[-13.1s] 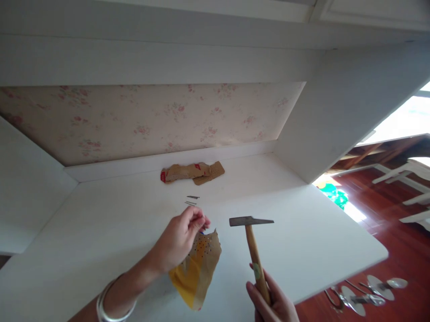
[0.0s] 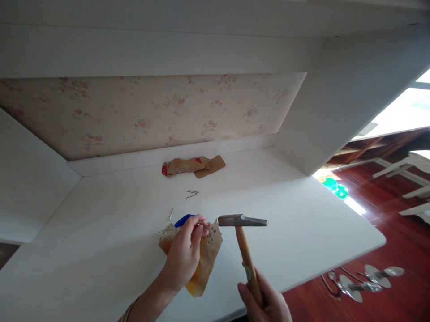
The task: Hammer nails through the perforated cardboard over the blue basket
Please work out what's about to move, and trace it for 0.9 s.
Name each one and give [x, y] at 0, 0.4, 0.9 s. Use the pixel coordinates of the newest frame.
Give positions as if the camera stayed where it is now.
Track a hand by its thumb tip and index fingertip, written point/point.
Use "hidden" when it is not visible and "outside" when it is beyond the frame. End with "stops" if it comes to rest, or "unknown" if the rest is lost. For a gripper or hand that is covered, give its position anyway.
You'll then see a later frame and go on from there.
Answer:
silver nail: [201, 224] [205, 228] [210, 228]
left hand: [201, 226]/[206, 222] [207, 231]/[208, 225] [210, 230]/[211, 234]

